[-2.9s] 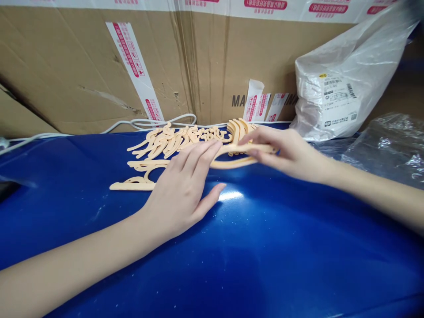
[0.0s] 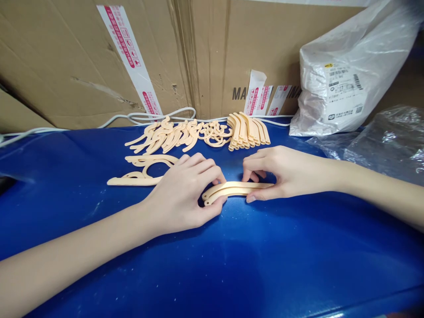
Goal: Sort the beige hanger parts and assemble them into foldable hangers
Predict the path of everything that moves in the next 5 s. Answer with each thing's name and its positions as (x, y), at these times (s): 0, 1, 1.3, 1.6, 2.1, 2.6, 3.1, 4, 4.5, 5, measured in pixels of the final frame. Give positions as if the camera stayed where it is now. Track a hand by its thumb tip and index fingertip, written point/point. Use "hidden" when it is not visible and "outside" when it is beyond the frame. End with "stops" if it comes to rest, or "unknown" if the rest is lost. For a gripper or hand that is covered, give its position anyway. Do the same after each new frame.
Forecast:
long beige hanger arm: (237, 191) (238, 203) stops
long beige hanger arm: (236, 185) (236, 196) (238, 196) (239, 195) (237, 195) stops
beige hanger hook: hidden hidden hidden hidden hidden (213, 118) (212, 170) (207, 168) stops
left hand: (223, 194)/(220, 189) (224, 208)/(218, 200) (225, 208)/(219, 199) (222, 205)/(218, 197) (218, 204)/(213, 197) (218, 204)/(212, 197) (192, 160)/(184, 178) (136, 131)/(131, 132) (154, 127)/(139, 135) unknown
right hand: (248, 203)/(250, 188) (250, 221)/(262, 197) (242, 194)/(248, 184) (230, 133)/(231, 135) (221, 131)/(224, 130) (217, 122)/(219, 122) (221, 179)/(224, 179) (209, 182)/(214, 179) (209, 177)/(209, 178) (212, 175)/(213, 178)

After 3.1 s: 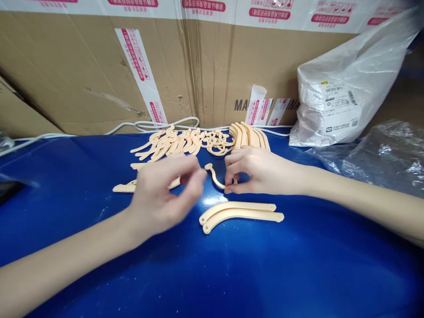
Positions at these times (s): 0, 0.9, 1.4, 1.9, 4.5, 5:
pair of short beige hanger extensions: hidden (143, 149) (143, 149) hidden (259, 163) (262, 171)
left hand: (201, 174)/(194, 190) (146, 142)/(141, 142) (162, 138)/(148, 145) unknown
right hand: (225, 190)/(228, 190) (215, 192)/(219, 190) (214, 188)/(214, 188) (217, 186)/(217, 188) (272, 149)/(272, 148) (272, 156)/(271, 156)

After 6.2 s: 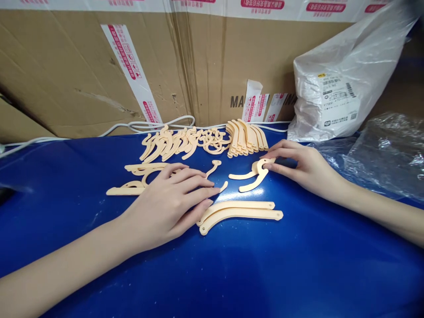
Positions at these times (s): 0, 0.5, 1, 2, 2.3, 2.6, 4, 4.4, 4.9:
beige hanger hook: (211, 172) (207, 174) (205, 173) stops
left hand: (208, 201)/(218, 194) (205, 200)/(218, 195) (206, 199)/(218, 194) (206, 200)/(218, 194) (206, 199)/(217, 194) (206, 199)/(218, 194) (201, 196)/(216, 193) (198, 192)/(216, 192) (202, 194)/(213, 195)
right hand: (265, 166)/(261, 164) (265, 171)/(258, 164) (266, 171)/(260, 166) (269, 168)/(258, 161) (263, 167)/(261, 164) (262, 169)/(263, 167) (264, 175)/(252, 173) (265, 172)/(254, 171) (266, 171)/(254, 168)

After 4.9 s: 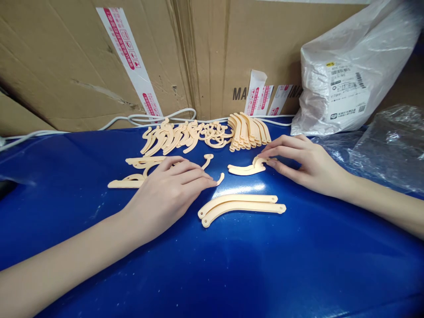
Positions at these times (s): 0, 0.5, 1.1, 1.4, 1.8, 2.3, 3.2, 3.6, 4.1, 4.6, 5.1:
long beige hanger arm: (242, 206) (242, 206) (242, 206) (242, 206) (242, 206) (242, 206) (251, 219) (257, 225) (170, 186) (187, 196) (191, 193)
beige hanger hook: (205, 166) (204, 165) (216, 182) (213, 174) (212, 179) (213, 178) (238, 132) (239, 135) (235, 147) (231, 152) (230, 147)
left hand: (205, 185)/(216, 186) (203, 186)/(214, 189) (201, 186)/(208, 191) (209, 196)/(207, 207) (211, 208)/(208, 214) (209, 207)/(210, 214) (221, 221)/(214, 222) (211, 180)/(209, 179) (179, 137)/(185, 161) (206, 197)/(199, 201) (203, 195)/(202, 200)
right hand: (270, 163)/(258, 160) (266, 161)/(256, 158) (206, 165)/(213, 165) (218, 165)/(223, 167) (220, 170)/(228, 171) (220, 173)/(229, 169) (233, 144)/(248, 154) (231, 152)/(243, 157) (229, 168)/(238, 157) (228, 172)/(232, 142) (228, 171)/(225, 164)

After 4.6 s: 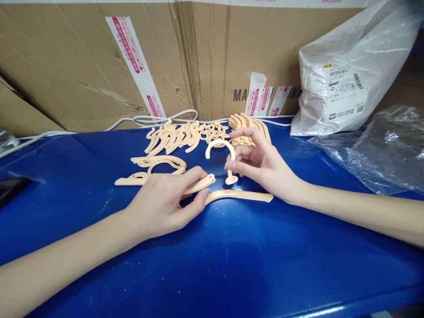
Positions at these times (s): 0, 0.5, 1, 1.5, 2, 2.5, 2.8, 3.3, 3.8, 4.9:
long beige hanger arm: (189, 190) (192, 188) (193, 185) (192, 183) (196, 186) (198, 186) (200, 185) (201, 186) (204, 185) (207, 182)
left hand: (207, 189)/(200, 194) (204, 188)/(203, 193) (203, 187)/(208, 183) (198, 184)/(206, 184) (199, 189)/(207, 189) (199, 189)/(213, 183) (198, 190)/(211, 178) (201, 191)/(209, 179) (201, 189)/(208, 180) (206, 188)/(209, 175)
right hand: (226, 166)/(230, 140) (227, 166)/(224, 160) (226, 164)/(226, 153) (222, 166)/(218, 162) (223, 169)/(221, 170) (224, 170)/(222, 171) (225, 169)/(224, 172) (224, 168)/(227, 170) stops

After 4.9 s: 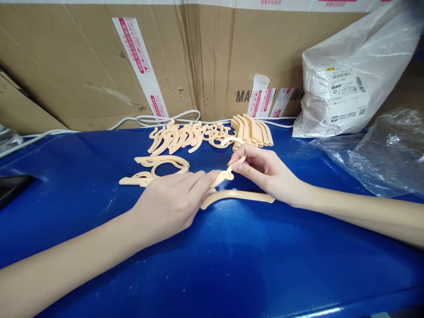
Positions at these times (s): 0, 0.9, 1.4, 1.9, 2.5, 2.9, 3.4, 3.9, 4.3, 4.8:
long beige hanger arm: (214, 183) (199, 205) (184, 200) (184, 203) (185, 202) (188, 205) (186, 207) stops
long beige hanger arm: (237, 194) (237, 194) (226, 184) (237, 201) (229, 188) (229, 189) (229, 188) (229, 191) stops
beige hanger hook: (238, 143) (231, 150) (209, 150) (211, 152) (215, 158) (218, 155) stops
left hand: (214, 188)/(216, 176) (221, 190)/(220, 199) (208, 171)/(211, 172) (216, 173)/(214, 180) (212, 175)/(218, 183) (217, 176)/(223, 180) (221, 179)/(222, 181) (218, 182)/(219, 187) stops
right hand: (232, 165)/(233, 169) (232, 182)/(229, 166) (233, 180)/(230, 183) (226, 191)/(228, 185) (224, 193)/(223, 184) (225, 192)/(227, 186) (226, 190)/(230, 186) (226, 196)/(227, 190) (225, 198)/(229, 193) (225, 199)/(229, 196)

